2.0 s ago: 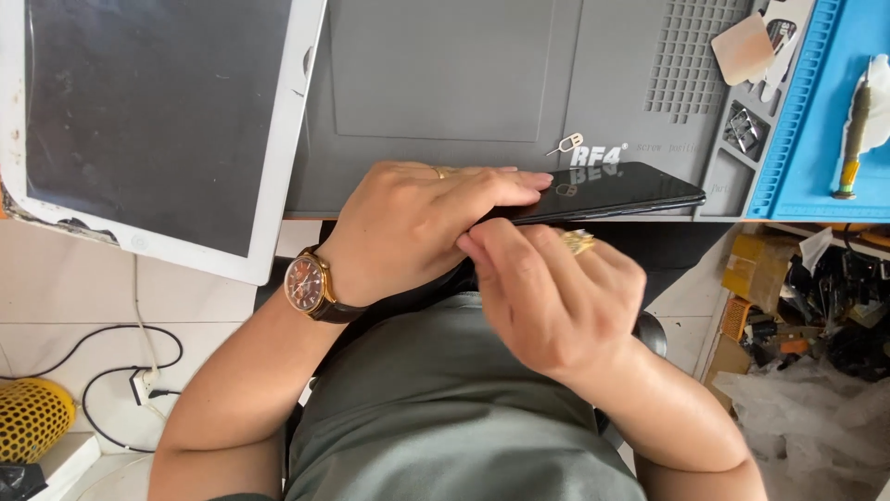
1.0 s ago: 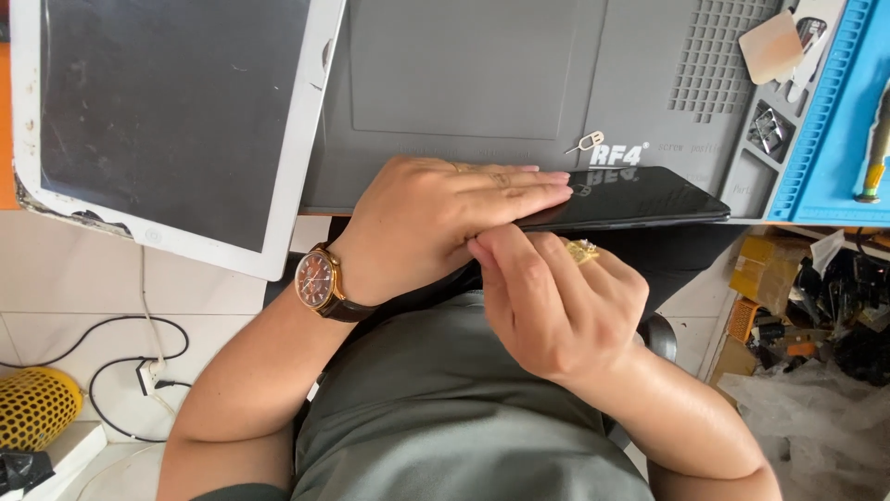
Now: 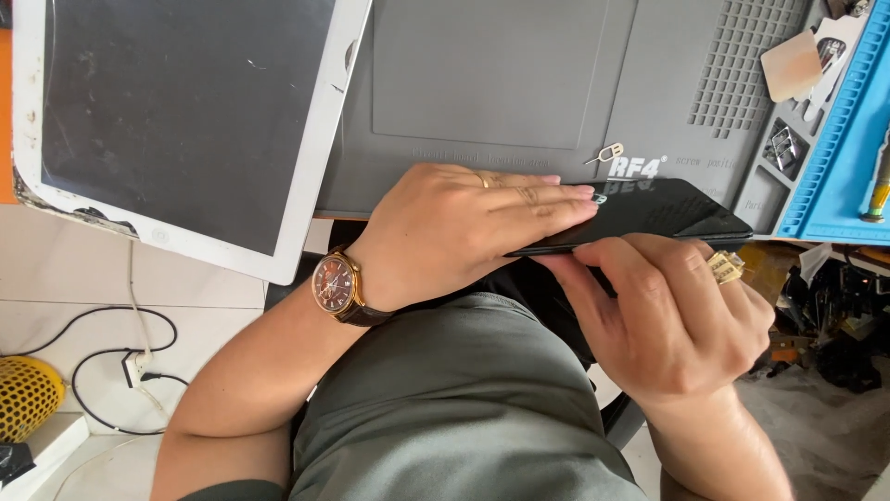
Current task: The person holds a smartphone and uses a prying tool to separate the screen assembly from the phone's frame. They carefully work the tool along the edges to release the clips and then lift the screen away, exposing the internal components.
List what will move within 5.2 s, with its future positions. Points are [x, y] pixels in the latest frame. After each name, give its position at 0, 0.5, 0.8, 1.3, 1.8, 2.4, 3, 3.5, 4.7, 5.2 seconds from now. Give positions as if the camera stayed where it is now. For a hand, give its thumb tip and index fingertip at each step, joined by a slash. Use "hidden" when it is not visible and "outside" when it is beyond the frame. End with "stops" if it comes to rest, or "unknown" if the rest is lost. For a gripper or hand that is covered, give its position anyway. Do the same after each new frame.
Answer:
black smartphone: [622, 217] [621, 208] [623, 206] [626, 217] [625, 212] [624, 196] [622, 185] [611, 197] [547, 200] [635, 166]
left hand: [523, 208]/[587, 206] [545, 226]/[584, 201] [546, 230]/[586, 201] [499, 206]/[584, 203] [529, 213]/[581, 203] [560, 211]/[583, 183] [571, 200]/[586, 172] [565, 210]/[584, 183] [551, 199]/[567, 190] [564, 183]/[552, 174]
right hand: [550, 252]/[600, 255] [544, 261]/[605, 248] [543, 253]/[607, 247] [776, 269]/[784, 258] [685, 223]/[739, 235] [686, 191]/[763, 202] [691, 186]/[759, 183] [598, 205]/[644, 199] [598, 189]/[589, 201] [865, 155]/[848, 101]

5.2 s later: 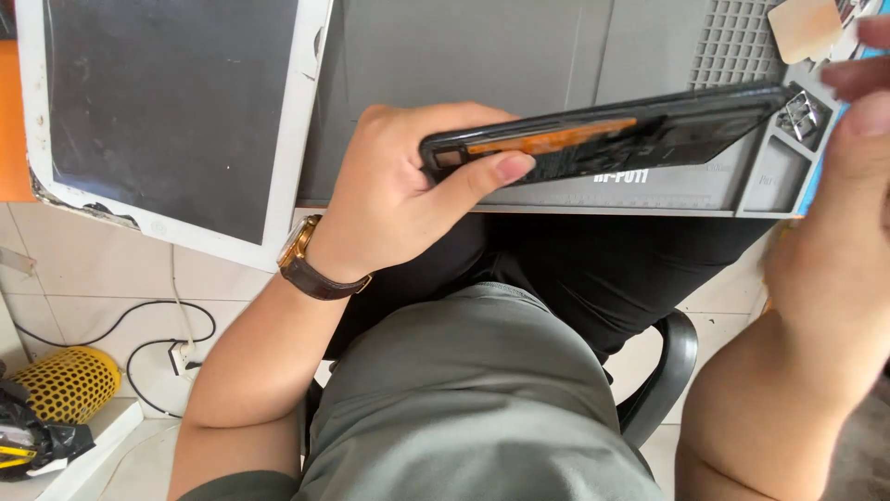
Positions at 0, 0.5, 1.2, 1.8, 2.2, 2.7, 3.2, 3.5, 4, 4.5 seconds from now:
black smartphone: [605, 138] [590, 91] [734, 189] [663, 254] [723, 254] [681, 244] [684, 248] [676, 247] [658, 242] [553, 230]
left hand: [527, 159]/[522, 151] [496, 117]/[487, 118] [584, 177]/[605, 151] [679, 284]/[707, 314] [701, 305]/[698, 327] [609, 237]/[622, 339] [634, 256]/[628, 340] [638, 284]/[636, 352] [628, 286]/[671, 360] [512, 267]/[511, 284]
right hand: [871, 114]/[857, 54] [729, 185]/[776, 84] [848, 191]/outside [689, 274]/[764, 329] [731, 320]/[752, 344] [735, 298]/[733, 296] [728, 311]/[731, 300] [706, 317]/[731, 308] [681, 286]/[684, 281] [627, 189]/[616, 189]

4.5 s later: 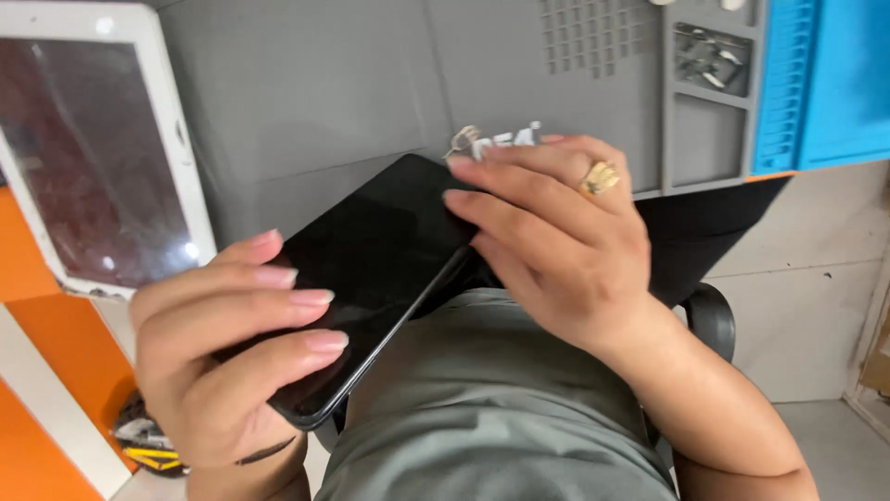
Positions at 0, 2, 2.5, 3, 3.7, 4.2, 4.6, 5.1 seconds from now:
black smartphone: [364, 271] [398, 221] [370, 236] [369, 233] [375, 234] [377, 236] stops
thin metal pry card: hidden outside [780, 28] [718, 289] [572, 270] [564, 267] [526, 275] [502, 267]
left hand: [294, 325]/[313, 337] [330, 252]/[361, 247] [331, 234]/[349, 232] [364, 248]/[332, 234] [372, 241]/[339, 233] [357, 237]/[347, 235] [354, 230]/[354, 238] [367, 242]/[352, 236]
right hand: [476, 201]/[457, 206] [679, 4]/outside [733, 67]/[772, 17] [636, 294]/[673, 274] [491, 255]/[513, 266] [487, 243]/[497, 255] [439, 262]/[455, 263] [417, 249]/[434, 250]

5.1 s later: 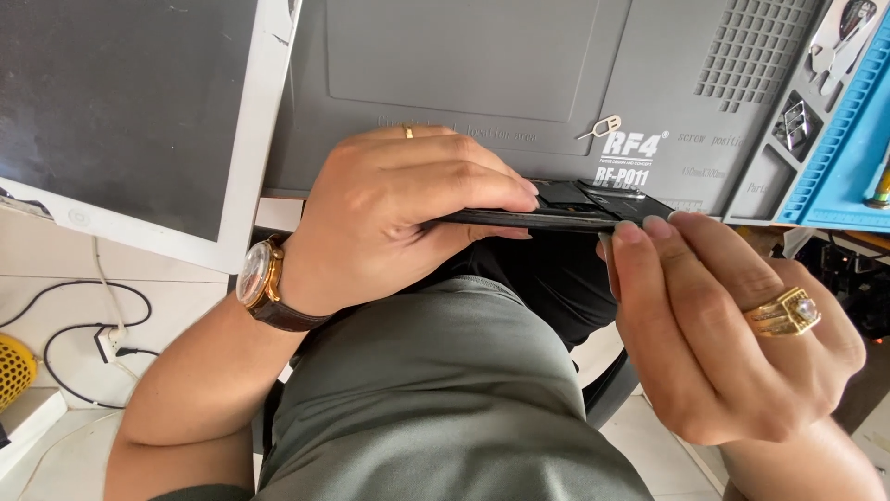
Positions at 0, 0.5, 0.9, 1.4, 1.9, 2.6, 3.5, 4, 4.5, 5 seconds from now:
thin metal pry card: [609, 264] [591, 244] [600, 255] [563, 243] [740, 277] [685, 265] [654, 272] [624, 267] [613, 269] [567, 268]
right hand: [622, 234]/[622, 237] [590, 234]/[614, 226] [589, 225]/[616, 238] [547, 238]/[590, 211] [779, 238]/[761, 252] [691, 239]/[700, 255] [668, 249]/[658, 254] [636, 242]/[635, 242] [627, 247]/[626, 255] [579, 262]/[579, 248]

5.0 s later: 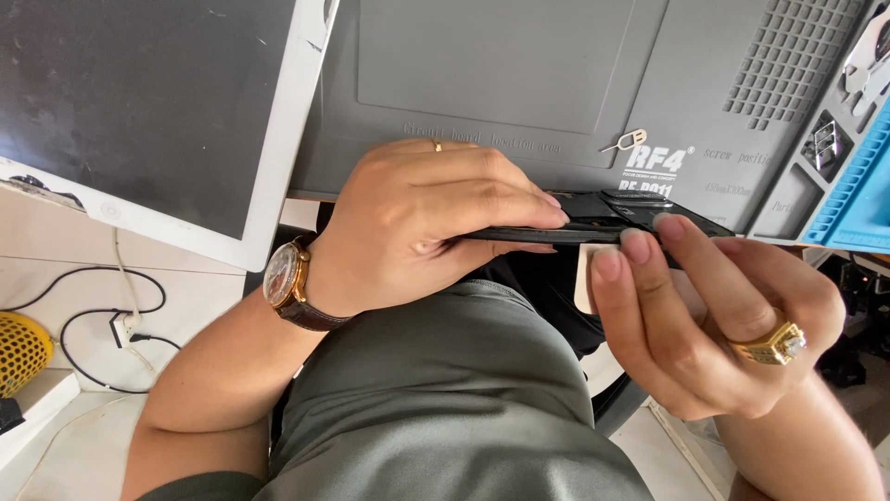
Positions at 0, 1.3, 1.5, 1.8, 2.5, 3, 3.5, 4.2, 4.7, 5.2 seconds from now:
black smartphone: [591, 223] [571, 220] [564, 217] [554, 216] [599, 227] [647, 184] [692, 215] [697, 165] [556, 121] [627, 113]
thin metal pry card: [590, 278] [512, 282] [485, 279] [491, 278] [798, 143] [791, 140] stops
left hand: [540, 227]/[554, 220] [519, 222]/[551, 218] [512, 222]/[542, 222] [525, 225]/[547, 223] [560, 238]/[563, 216] [595, 199]/[582, 171] [652, 239]/[672, 106] [664, 232]/[643, 41] [595, 204]/outside [680, 206]/[632, 18]
right hand: [600, 272]/[601, 257] [527, 271]/[525, 261] [502, 261]/[493, 260] [491, 253]/[501, 254] [804, 150]/[834, 110] [777, 251]/[878, 182] [802, 317]/[868, 206] [855, 321]/[743, 47] [727, 186]/[682, 84] [653, 195]/[638, 248]

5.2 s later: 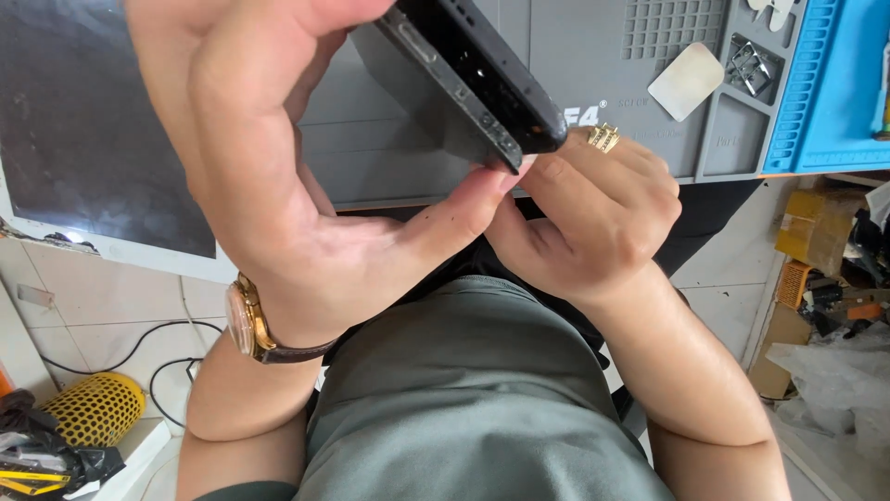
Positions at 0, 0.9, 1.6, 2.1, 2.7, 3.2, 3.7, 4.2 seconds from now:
black smartphone: [452, 84] [429, 74] [416, 73] [415, 81] [353, 162] [438, 173] [418, 216] [404, 230]
left hand: [507, 153]/[354, 7] [520, 137]/outside [507, 138]/outside [506, 137]/outside [428, 239]/[245, 169] [465, 207]/[347, 153] [424, 265]/[400, 187] [385, 318]/[340, 359]
right hand: [534, 154]/[539, 206] [482, 144]/[474, 154] [490, 154]/[481, 123] [507, 153]/[469, 132] [479, 159]/[447, 141] [467, 162]/[456, 160] [532, 130]/[528, 106] [463, 143]/[411, 96]

